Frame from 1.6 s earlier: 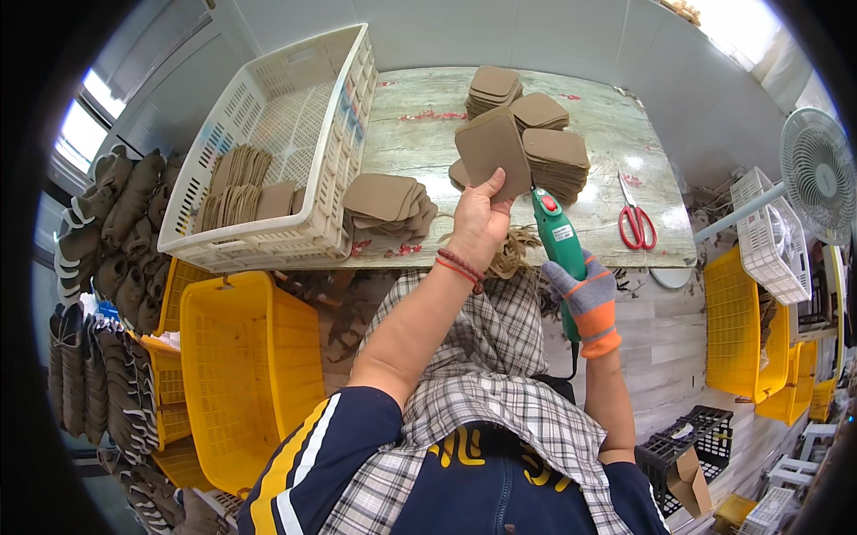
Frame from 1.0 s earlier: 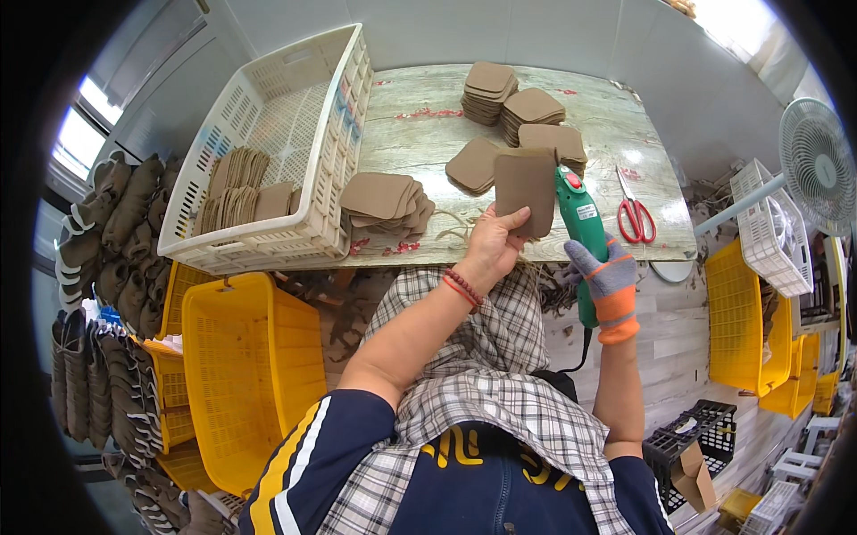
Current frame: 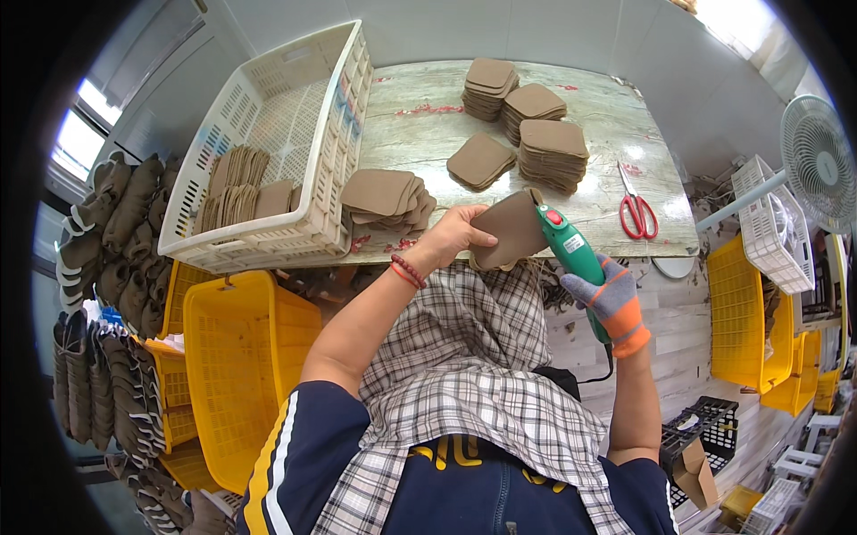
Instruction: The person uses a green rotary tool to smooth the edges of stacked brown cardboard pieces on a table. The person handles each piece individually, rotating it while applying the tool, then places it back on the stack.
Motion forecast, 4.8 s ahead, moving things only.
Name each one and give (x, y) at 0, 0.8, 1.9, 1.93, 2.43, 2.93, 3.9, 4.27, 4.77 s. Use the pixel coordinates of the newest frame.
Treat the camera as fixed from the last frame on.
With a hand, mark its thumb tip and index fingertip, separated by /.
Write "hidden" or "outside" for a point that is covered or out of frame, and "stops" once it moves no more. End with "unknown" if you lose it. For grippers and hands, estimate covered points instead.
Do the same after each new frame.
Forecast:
green rotary tool: (573, 251) (564, 267) (548, 247) (548, 247) (551, 250) (560, 250) (567, 229) (581, 219) (590, 248)
brown cardboard piece: (509, 229) (479, 225) (426, 214) (420, 209) (379, 194) stops
brown cardboard piece: (481, 159) (481, 159) (481, 159) (481, 159) (481, 159) (478, 141) (490, 161) (515, 187) (507, 195)
left hand: (495, 240)/(503, 218) (475, 209)/(478, 199) (426, 193)/(431, 183) (417, 186)/(421, 177) (446, 160)/(435, 139) (479, 165)/(463, 161) (501, 175)/(496, 162) (518, 197)/(517, 183) (495, 200)/(501, 178)
right hand: (564, 280)/(576, 266) (559, 297)/(568, 280) (540, 277)/(548, 258) (542, 277)/(551, 259) (545, 280)/(555, 269) (550, 271)/(558, 265) (552, 257)/(563, 251) (566, 247)/(577, 239) (582, 279)/(593, 265)

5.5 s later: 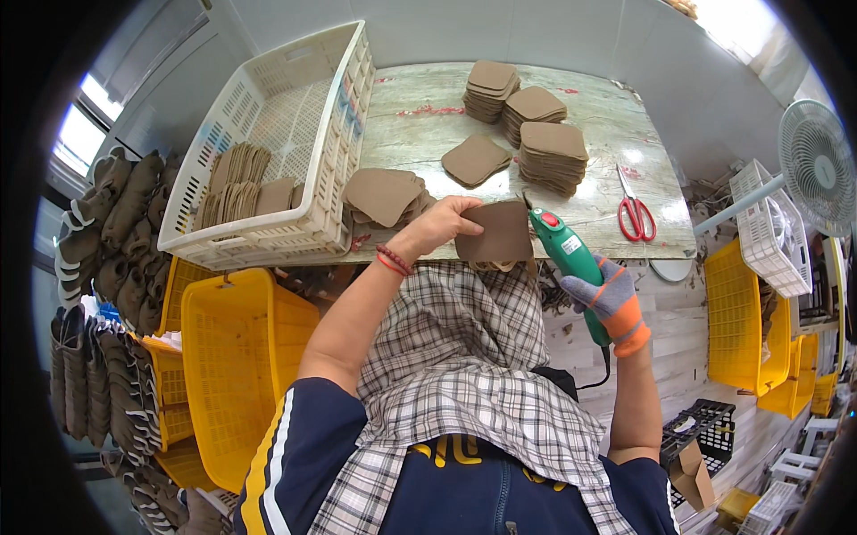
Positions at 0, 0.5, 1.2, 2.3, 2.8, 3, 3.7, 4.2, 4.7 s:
green rotary tool: (569, 254) (562, 271) (551, 259) (566, 229) (599, 229) (591, 241) (565, 243) (563, 229) (570, 226)
brown cardboard piece: (494, 231) (474, 224) (490, 251) (496, 160) (507, 193) (401, 183) (383, 193) stops
brown cardboard piece: (475, 158) (475, 158) (475, 158) (475, 158) (475, 158) (475, 158) (485, 148) (483, 137) (506, 147)
left hand: (481, 233)/(491, 218) (468, 207)/(470, 197) (493, 240)/(496, 229) (501, 166)/(495, 160) (488, 198)/(492, 171) (389, 163)/(396, 155) (465, 166)/(453, 158) (483, 152)/(477, 144) (506, 160)/(500, 151)
right hand: (562, 282)/(571, 270) (560, 301)/(565, 286) (547, 290)/(555, 278) (553, 253)/(564, 248) (585, 250)/(593, 244) (580, 263)/(589, 256) (554, 264)/(564, 261) (550, 253)/(561, 250) (556, 251)/(565, 247)

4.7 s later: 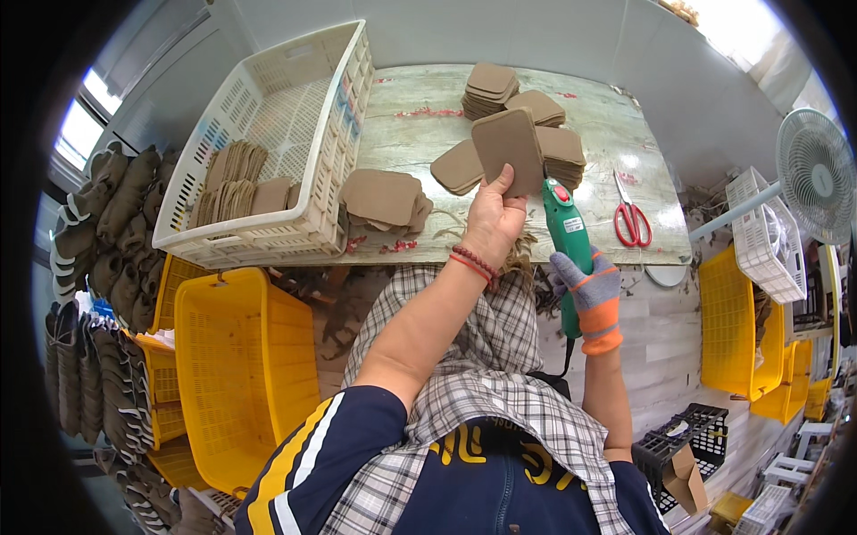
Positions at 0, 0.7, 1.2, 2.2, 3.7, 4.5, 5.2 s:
green rotary tool: (568, 231) (588, 230) (574, 262) (555, 276) (557, 251) (596, 239) (543, 276)
brown cardboard piece: (508, 152) (529, 193) (501, 204) (463, 225) (478, 171) (499, 205) (455, 234)
left hand: (505, 164)/(499, 155) (519, 204)/(519, 192) (482, 211)/(487, 191) (456, 202)/(460, 194) (493, 176)/(484, 168) (476, 203)/(480, 179) (455, 220)/(458, 168)
right hand: (554, 256)/(562, 253) (575, 253)/(582, 249) (565, 291)/(576, 277) (556, 304)/(558, 293) (543, 275)/(554, 266) (581, 262)/(590, 257) (531, 308)/(552, 280)

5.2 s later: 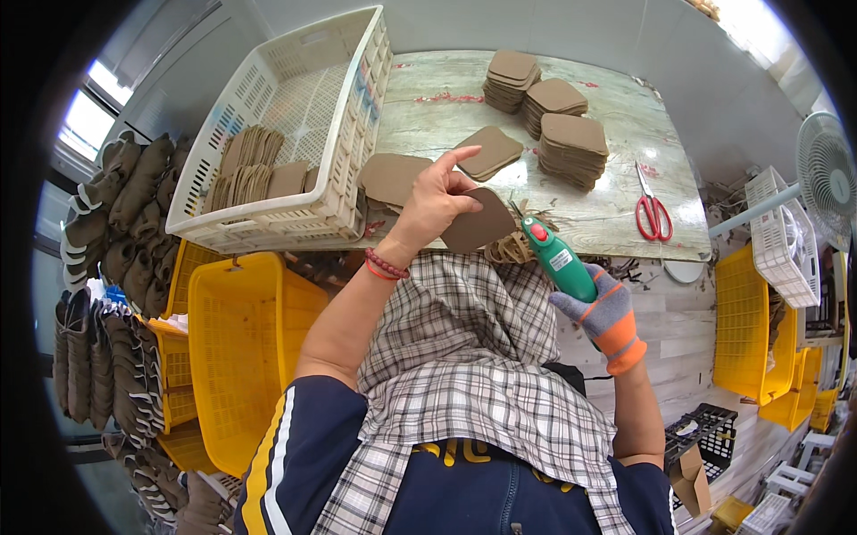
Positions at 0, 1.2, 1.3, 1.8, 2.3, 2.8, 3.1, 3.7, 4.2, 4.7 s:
green rotary tool: (564, 266) (583, 251) (585, 253) (592, 241) (596, 225) (600, 224) (608, 220) (621, 231) (602, 248) (598, 255)
brown cardboard piece: (477, 221) (406, 177) stops
brown cardboard piece: (489, 150) (489, 150) (499, 144) (507, 134) (524, 120) (540, 136) (553, 155) (553, 171) (535, 208) (511, 204)
left hand: (476, 207)/(480, 153) (469, 148)/(461, 135) (476, 155)/(465, 147) (495, 143)/(484, 135) (518, 134)/(515, 128) (537, 151)/(536, 143) (551, 170)/(549, 159) (538, 185)/(538, 169) (517, 213)/(524, 192) (497, 190)/(497, 176)
right hand: (552, 298)/(573, 271) (572, 278)/(585, 266) (573, 279)/(585, 267) (580, 265)/(590, 259) (582, 251)/(590, 246) (587, 249)/(595, 244) (592, 245)/(601, 240) (610, 260)/(617, 253) (590, 280)/(602, 267) (590, 286)/(596, 275)

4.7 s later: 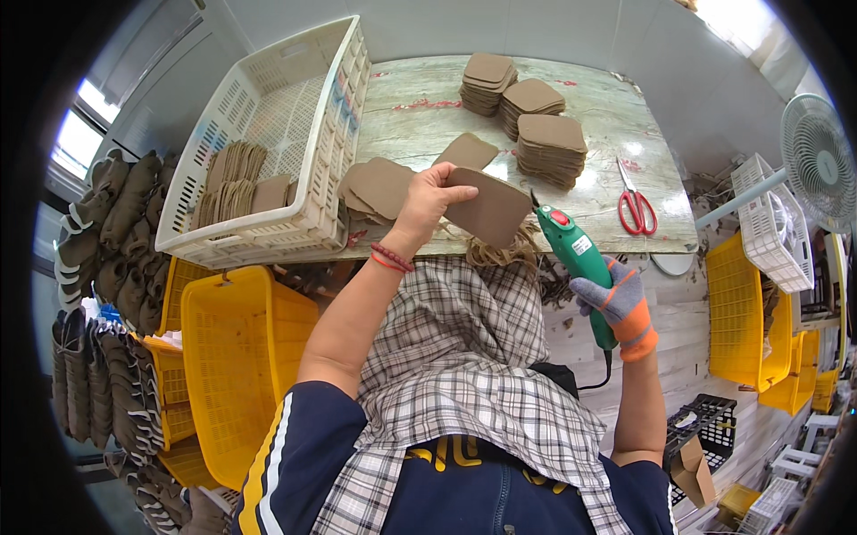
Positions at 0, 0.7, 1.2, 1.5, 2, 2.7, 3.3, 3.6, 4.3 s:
green rotary tool: (578, 253) (557, 261) (551, 241) (565, 240) (568, 243) (572, 235) (592, 218) (602, 229) (578, 250)
brown cardboard piece: (487, 207) (483, 232) (424, 197) (376, 187) stops
brown cardboard piece: (466, 154) (466, 154) (466, 154) (466, 154) (488, 155) (504, 140) (539, 176) (538, 184) (515, 229)
left hand: (475, 193)/(474, 180) (483, 212)/(485, 202) (422, 179)/(424, 166) (447, 160)/(440, 143) (475, 170)/(462, 162) (506, 158)/(504, 148) (535, 194)/(535, 181) (524, 201)/(528, 185) (497, 236)/(507, 217)
right hand: (572, 284)/(578, 273) (553, 291)/(561, 279) (545, 269)/(551, 255) (560, 268)/(566, 259) (561, 265)/(568, 259) (558, 263)/(571, 254) (576, 244)/(588, 239) (588, 257)/(599, 248) (567, 281)/(582, 267)

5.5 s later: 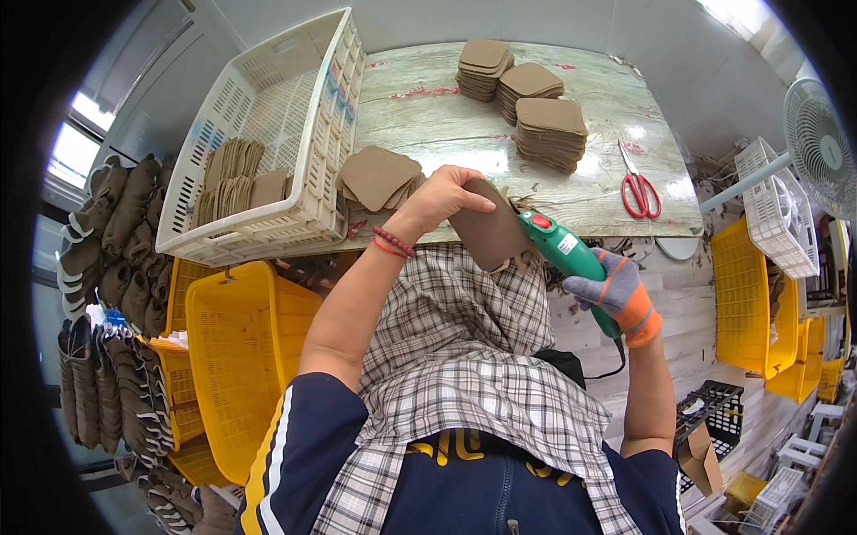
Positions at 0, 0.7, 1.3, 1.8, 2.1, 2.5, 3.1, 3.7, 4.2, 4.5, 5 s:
green rotary tool: (565, 253) (581, 220) (562, 228) (567, 232) (573, 222) (589, 231) (598, 235) (592, 222) (595, 222) (603, 217) (614, 213)
brown cardboard piece: (489, 225) (469, 175) (475, 170) (476, 170) (437, 168) (372, 172) stops
brown cardboard piece: (550, 115) (550, 115) (550, 115) (550, 115) (550, 115) (550, 115) (555, 114) (524, 120) (535, 133) (548, 154) (553, 176)
left hand: (492, 207)/(494, 195) (460, 163)/(459, 151) (456, 160)/(455, 153) (455, 161)/(454, 155) (419, 157)/(416, 144) (490, 111)/(483, 91) (538, 123)/(527, 103) (523, 133)/(512, 118) (534, 146)/(527, 126) (547, 170)/(541, 143) (549, 191)/(550, 163)
right hand: (565, 284)/(571, 268) (569, 251)/(576, 242) (550, 260)/(562, 246) (557, 263)/(570, 250) (563, 252)/(573, 242) (578, 254)/(587, 249) (587, 255)/(595, 255) (577, 245)/(590, 244) (579, 249)/(593, 244) (588, 241)/(599, 237) (599, 239)/(607, 234)

